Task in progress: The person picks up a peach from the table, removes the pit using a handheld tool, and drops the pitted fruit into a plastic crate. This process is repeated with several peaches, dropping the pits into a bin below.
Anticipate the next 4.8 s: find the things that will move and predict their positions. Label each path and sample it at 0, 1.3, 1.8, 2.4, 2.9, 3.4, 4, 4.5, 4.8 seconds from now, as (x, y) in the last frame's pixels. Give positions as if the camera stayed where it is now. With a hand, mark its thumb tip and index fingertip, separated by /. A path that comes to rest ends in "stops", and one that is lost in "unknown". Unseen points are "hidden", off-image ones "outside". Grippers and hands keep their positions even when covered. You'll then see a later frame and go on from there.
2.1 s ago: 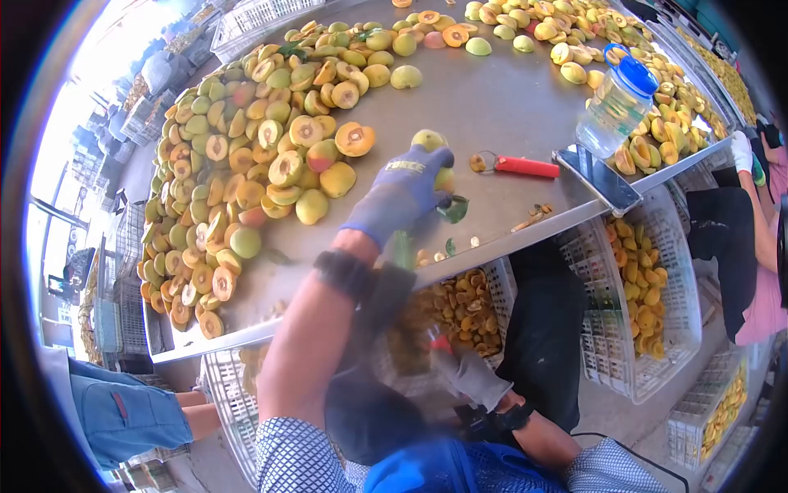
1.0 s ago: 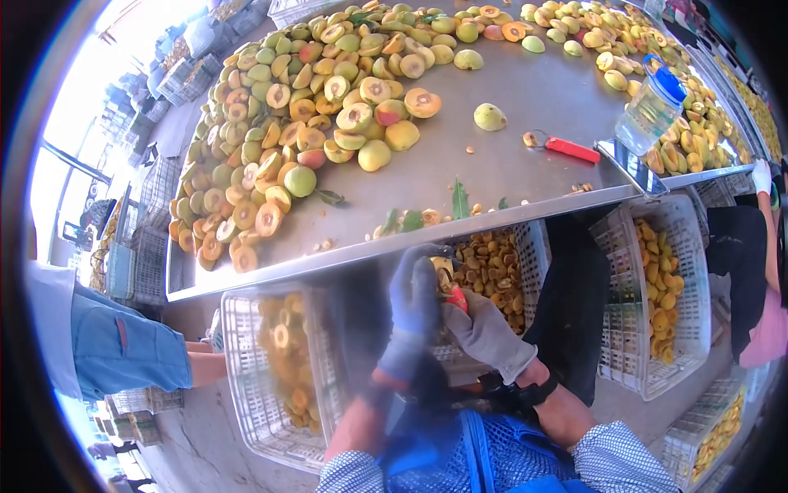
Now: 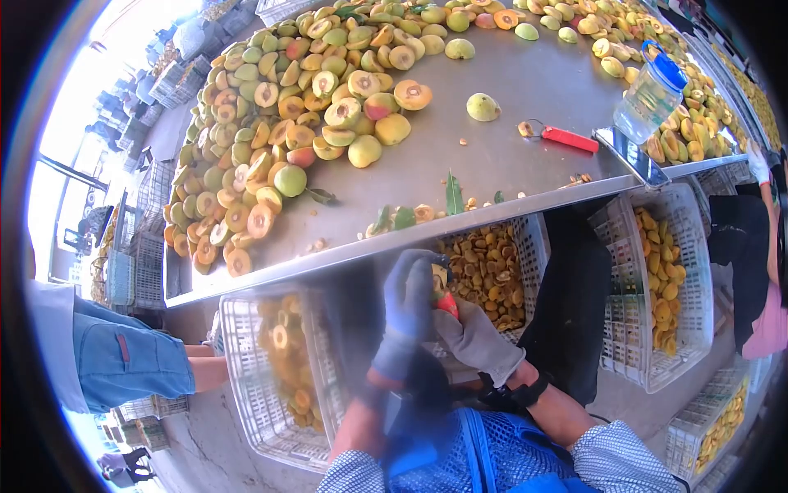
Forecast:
red-handled pitting tool: (447, 303) (441, 319) (448, 332) (454, 352) (469, 291) (464, 290) (455, 292) (460, 291) (464, 292)
yellow peach half: (438, 281) hidden (455, 314) (436, 312) (277, 311) hidden hidden hidden hidden
yellow peach half: (364, 150) (364, 150) (364, 150) (364, 150) (364, 150) (370, 158) (418, 288) (422, 287) (428, 285)
left hand: (425, 265)/(434, 257) (445, 290)/(451, 292) (441, 298)/(455, 308) (396, 275)/(434, 284) (287, 308)/(279, 300) (378, 161)/(360, 139) (392, 274)/(409, 263) (387, 262)/(413, 252) (403, 269)/(416, 255)
right hand: (435, 309)/(426, 316) (447, 321)/(446, 349) (448, 340)/(447, 370) (452, 367)/(453, 388) (470, 290)/(464, 318) (467, 296)/(465, 323) (458, 294)/(445, 324) (463, 294)/(447, 312) (467, 297)/(452, 316)

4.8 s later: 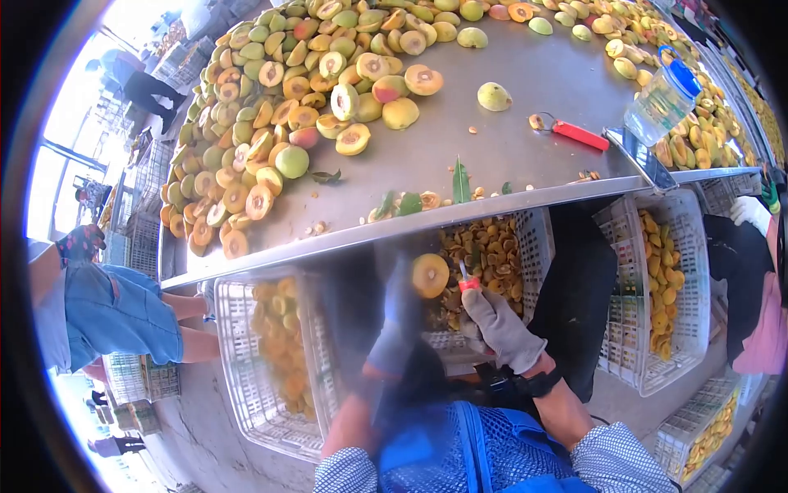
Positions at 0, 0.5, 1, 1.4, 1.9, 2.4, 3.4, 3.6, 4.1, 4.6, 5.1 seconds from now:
red-handled pitting tool: (468, 283) (458, 294) (454, 299) (449, 305) (446, 306) (449, 311) (446, 317) (459, 317) (453, 298) (479, 287) (481, 249)
yellow peach half: (430, 275) (440, 282) (437, 284) (440, 284) (444, 282) (443, 282) (449, 284) (396, 296) hidden hidden hidden
left hand: (405, 257)/(419, 243) (430, 268)/(432, 259) (418, 266)/(433, 262) (425, 269)/(435, 263) (432, 263)/(444, 268) (455, 275)/(456, 278) (429, 256)/(462, 277) (372, 266)/(394, 274) (274, 317)/(272, 313) (293, 305)/(289, 289) (321, 217)/(314, 193)
right hand: (471, 289)/(454, 308) (450, 305)/(445, 304) (444, 311)/(446, 304) (439, 314)/(440, 307) (436, 312)/(437, 332) (451, 306)/(440, 326) (440, 329)/(441, 347) (454, 324)/(456, 344) (445, 311)/(450, 297) (473, 293)/(484, 289) (478, 261)/(487, 258)

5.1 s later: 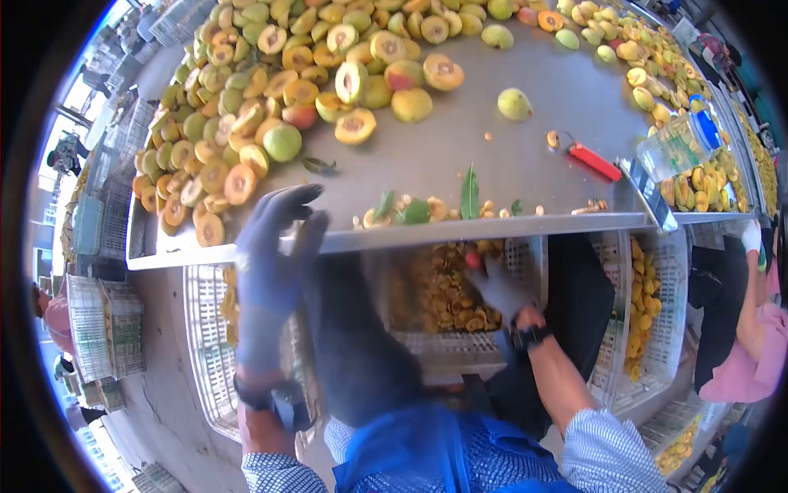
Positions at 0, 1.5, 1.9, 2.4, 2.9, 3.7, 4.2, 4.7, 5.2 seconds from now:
red-handled pitting tool: (473, 259) (461, 304) (445, 319) (443, 323) (444, 319) (441, 334) (450, 345) (454, 368) (464, 299)
yellow peach half: (355, 127) (420, 283) (423, 295) (431, 301) (442, 295) (448, 304) (452, 311) (415, 299) hidden
left hand: (317, 221)/(312, 191) (419, 276)/(408, 250) (392, 276)/(427, 272) (430, 260)/(441, 280) (441, 265)/(444, 278) (461, 302)/(458, 310) (428, 274)/(469, 292) (367, 267)/(428, 277) (267, 244)/(253, 221)
right hand: (470, 271)/(478, 269) (452, 320)/(454, 304) (434, 335)/(448, 317) (432, 344)/(437, 324) (433, 336)/(430, 320) (432, 356)/(419, 357) (459, 365)/(443, 369) (449, 377)/(450, 393) (463, 303)/(454, 327)

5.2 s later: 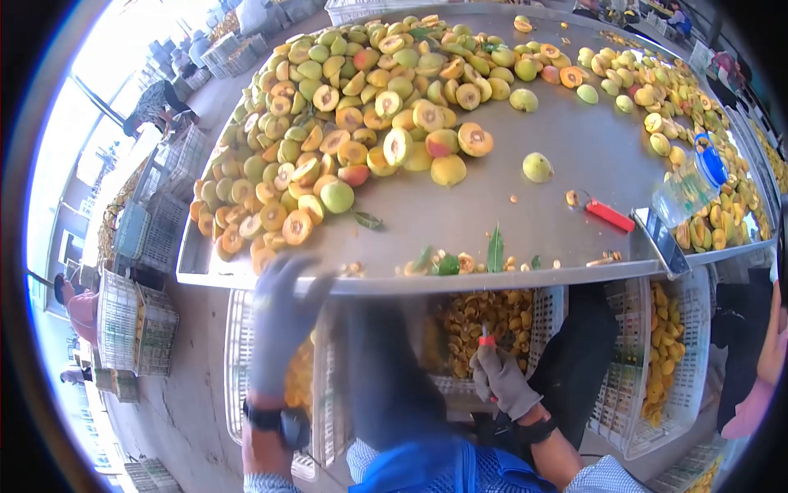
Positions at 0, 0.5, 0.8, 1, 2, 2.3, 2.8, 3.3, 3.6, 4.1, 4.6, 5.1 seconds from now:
red-handled pitting tool: (486, 341) (493, 337) (505, 294) (496, 316) (472, 348) (472, 347) (466, 361) (464, 369) (471, 364) (496, 348) (510, 341) (510, 321)
pale yellow peach half: (396, 145) (415, 154) (461, 281) (464, 314) (469, 328) (464, 327) (469, 337) (476, 345) (477, 336) hidden hidden hidden
yellow-green peach half: (537, 168) (537, 168) (537, 168) (537, 168) (537, 168) (537, 168) (537, 168) (537, 168) (537, 168) (537, 168) (543, 168) (471, 282)
left hand: (324, 279)/(314, 260) (427, 184)/(417, 158) (469, 292)/(459, 257) (442, 301)/(465, 283) (468, 310)/(467, 312) (457, 320)/(473, 308) (475, 321)/(479, 317) (478, 326)/(487, 333) (460, 304)/(486, 317) (337, 333)/(326, 314) (550, 180)/(548, 155) (467, 272)/(469, 258)
right hand: (486, 344)/(476, 366) (485, 343)/(482, 356) (496, 301)/(492, 294) (480, 324)/(478, 317) (463, 360)/(469, 344) (460, 362)/(453, 361) (461, 367)/(451, 385) (471, 367)/(459, 397) (466, 374)/(463, 393) (489, 358)/(482, 377) (503, 346)/(496, 365) (502, 332)/(507, 326)

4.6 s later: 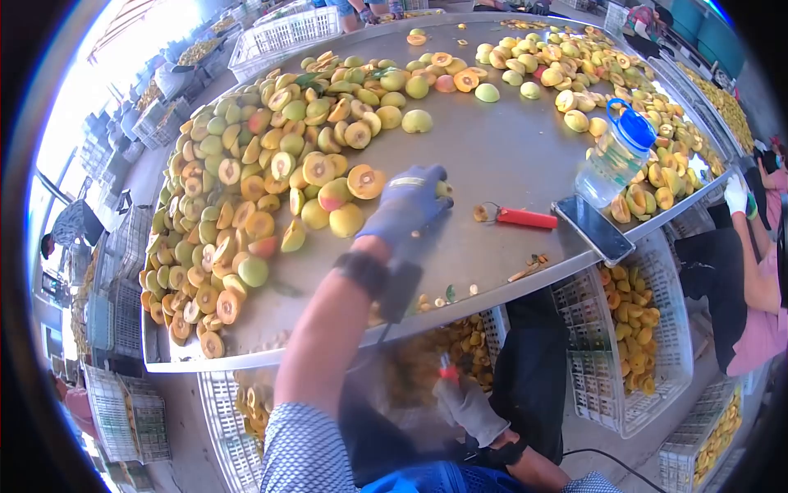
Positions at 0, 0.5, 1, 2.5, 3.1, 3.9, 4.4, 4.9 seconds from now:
red-handled pitting tool: (448, 372) (419, 367) (413, 392) (402, 395) (397, 401) (390, 418) (393, 418) (389, 424)
yellow-green peach half: (441, 191) (379, 334) (379, 376) (399, 378) (377, 378) (390, 399) (392, 395) (340, 397)
left hand: (449, 202)/(443, 176) (366, 330)/(373, 309) (379, 372)/(373, 344) (395, 362)/(405, 359) (393, 368)/(401, 364) (393, 383)/(408, 393) (380, 369)/(408, 383) (304, 371)/(345, 378)
right hand: (440, 380)/(440, 397) (411, 381)/(421, 371) (398, 408)/(406, 396) (389, 413)/(390, 405) (385, 417)/(390, 429) (394, 419)/(391, 445) (394, 423)/(394, 449) (381, 442)/(390, 452)

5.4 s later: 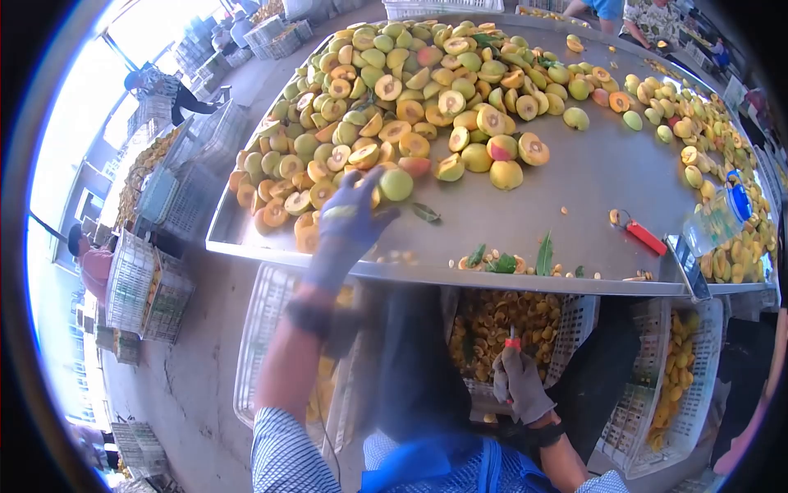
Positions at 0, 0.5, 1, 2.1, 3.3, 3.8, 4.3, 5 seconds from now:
red-handled pitting tool: (512, 343) (503, 340) (501, 337) (510, 354) (503, 352) (504, 356) (502, 362) (529, 364)
green peach half: (395, 185) (433, 265) (498, 310) (507, 333) (496, 325) (492, 327) (505, 334) (453, 335)
left hand: (394, 210)/(378, 174) (419, 258)/(437, 231) (487, 298)/(498, 288) (512, 318)/(508, 308) (515, 319)/(516, 317) (511, 327)/(511, 324) (525, 336)/(522, 337) (456, 313)/(466, 318)
right hand: (505, 355)/(500, 370) (492, 345)/(492, 351) (489, 346)/(488, 339) (501, 360)/(500, 357) (488, 362)/(486, 360) (488, 365)/(477, 378) (492, 378)/(481, 387) (524, 367)/(515, 384)

